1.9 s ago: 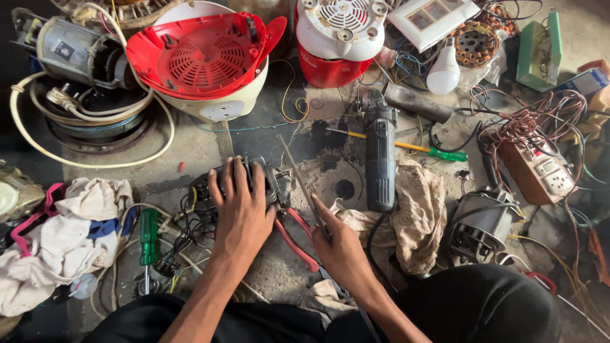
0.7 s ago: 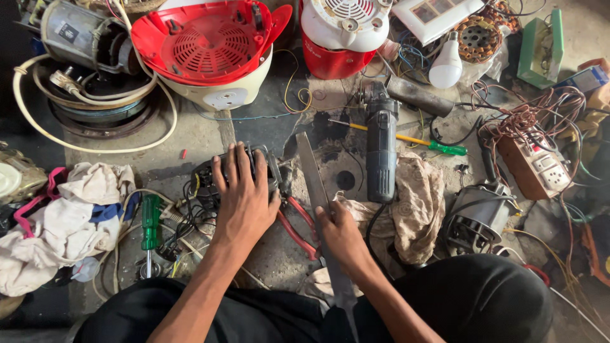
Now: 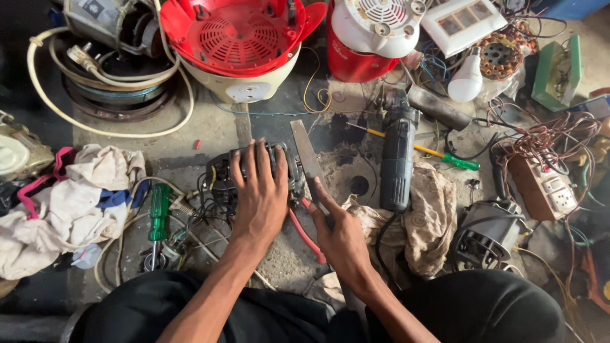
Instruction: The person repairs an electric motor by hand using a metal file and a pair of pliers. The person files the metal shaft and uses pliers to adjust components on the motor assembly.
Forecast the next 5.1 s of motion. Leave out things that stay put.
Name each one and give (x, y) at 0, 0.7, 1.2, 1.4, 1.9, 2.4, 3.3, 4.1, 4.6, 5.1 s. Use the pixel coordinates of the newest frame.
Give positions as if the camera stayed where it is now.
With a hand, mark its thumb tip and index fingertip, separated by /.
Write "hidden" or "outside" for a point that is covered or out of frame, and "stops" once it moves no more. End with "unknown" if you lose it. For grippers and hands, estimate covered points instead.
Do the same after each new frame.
long flat metal file: (321, 202) (323, 185) (319, 187) (315, 184) (316, 183) (328, 209) (322, 202) (324, 201) (320, 195) (327, 195)
left hand: (282, 179)/(276, 146) (282, 177)/(278, 147) (283, 177)/(279, 148) (284, 176)/(280, 148) (285, 176)/(278, 148) (289, 182)/(280, 148) (289, 179)/(279, 148) (292, 180)/(281, 146) (301, 177)/(280, 144) (287, 175)/(285, 147)
right hand: (313, 205)/(318, 174) (314, 187)/(318, 160) (308, 188)/(312, 158) (308, 184)/(310, 155) (306, 179)/(306, 151) (319, 209)/(319, 180) (314, 203)/(314, 174) (318, 205)/(318, 176) (314, 198)/(315, 169) (316, 195)/(316, 165)

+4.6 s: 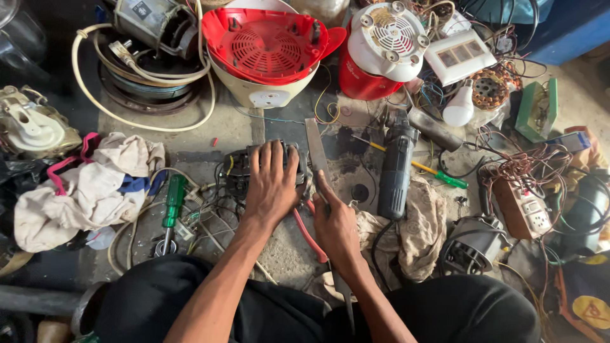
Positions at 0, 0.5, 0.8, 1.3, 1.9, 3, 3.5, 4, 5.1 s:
long flat metal file: (324, 195) (330, 197) (330, 203) (326, 204) (321, 184) (330, 199) (331, 218) (347, 202) (325, 196)
left hand: (306, 178)/(292, 145) (294, 175)/(295, 148) (304, 182)/(292, 149) (307, 180)/(293, 147) (292, 172)/(291, 147) (291, 177)/(292, 151) (292, 182)/(293, 153) (298, 187)/(293, 156) (291, 180)/(293, 151)
right hand: (318, 198)/(321, 171) (320, 195)/(322, 168) (323, 210)/(327, 181) (323, 209)/(324, 180) (313, 177)/(315, 153) (321, 198)/(323, 171) (322, 217)/(326, 191) (338, 197)/(345, 175) (318, 195)/(323, 170)

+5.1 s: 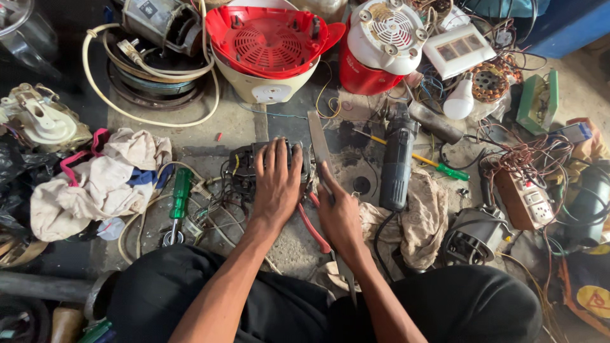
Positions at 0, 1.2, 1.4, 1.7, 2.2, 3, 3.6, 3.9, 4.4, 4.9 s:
long flat metal file: (328, 189) (330, 198) (328, 179) (346, 185) (336, 200) (338, 202) (344, 182) (334, 219) (330, 203) (328, 201)
left hand: (294, 174)/(296, 146) (300, 177)/(295, 149) (296, 174)/(296, 151) (304, 185)/(294, 150) (297, 179)/(294, 152) (301, 183)/(293, 148) (295, 174)/(296, 152) (304, 186)/(295, 148) (292, 176)/(296, 146) (292, 173)/(295, 147)
right hand: (321, 187)/(325, 163) (323, 199)/(329, 172) (320, 178)/(324, 153) (338, 187)/(343, 167) (328, 200)/(333, 174) (333, 196)/(338, 173) (333, 168)/(337, 150) (334, 204)/(335, 187) (330, 187)/(321, 178) (330, 192)/(325, 177)

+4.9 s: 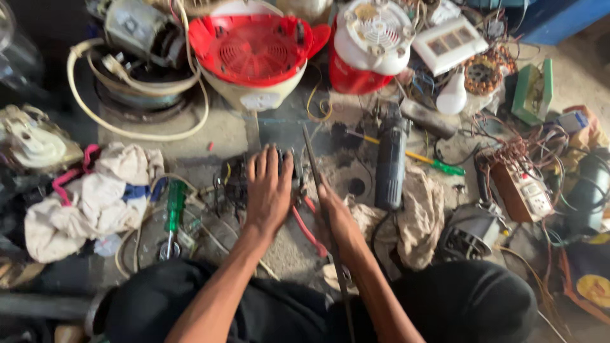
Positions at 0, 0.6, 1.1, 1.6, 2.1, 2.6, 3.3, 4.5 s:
long flat metal file: (323, 205) (323, 216) (328, 223) (320, 211) (337, 209) (327, 210) (330, 214) (338, 238)
left hand: (285, 178)/(287, 153) (290, 186)/(288, 153) (294, 191)/(287, 154) (285, 181)/(287, 156) (300, 190)/(287, 154) (298, 190)/(287, 153) (292, 187)/(289, 154) (336, 206)/(317, 179)
right hand: (324, 197)/(319, 181) (323, 200)/(316, 194) (324, 204)/(317, 190) (317, 191)/(316, 173) (328, 212)/(336, 184) (319, 213)/(325, 184) (319, 212)/(322, 184) (387, 161)/(394, 164)

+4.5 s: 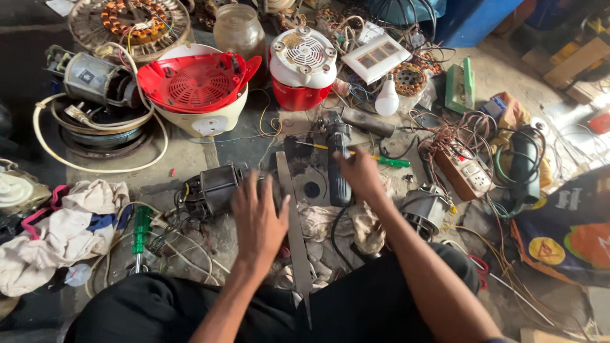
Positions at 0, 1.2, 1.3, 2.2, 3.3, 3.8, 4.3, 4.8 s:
long flat metal file: (295, 229) outside outside (34, 318) stops
dark grey angle grinder: (338, 159) (424, 149) (419, 148) (323, 188) (288, 193) (285, 194) stops
left hand: (289, 200)/(267, 179) (52, 295)/(23, 293) (33, 310)/(17, 318) (236, 223)/(223, 167) (230, 188)/(240, 164) stops
right hand: (336, 156)/(346, 159) (466, 131)/(416, 120) (461, 128)/(413, 122) (302, 179)/(339, 166) (273, 198)/(308, 182) (272, 199)/(306, 179) stops

